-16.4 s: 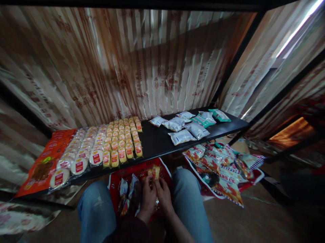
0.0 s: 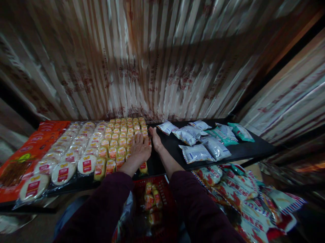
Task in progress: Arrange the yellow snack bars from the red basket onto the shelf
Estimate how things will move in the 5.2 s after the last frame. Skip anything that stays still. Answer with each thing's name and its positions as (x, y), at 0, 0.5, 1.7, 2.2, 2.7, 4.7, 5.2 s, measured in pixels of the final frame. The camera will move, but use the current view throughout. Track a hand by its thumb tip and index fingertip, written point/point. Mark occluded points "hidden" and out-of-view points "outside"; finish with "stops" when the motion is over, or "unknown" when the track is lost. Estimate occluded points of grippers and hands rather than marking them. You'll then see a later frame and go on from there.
left hand: (150, 145)/(147, 137) (149, 142)/(147, 135) (161, 198)/(164, 188) (147, 228)/(147, 227) unknown
right hand: (155, 127)/(148, 127) (155, 124)/(148, 125) (173, 164)/(162, 158) (145, 212)/(145, 208) unknown

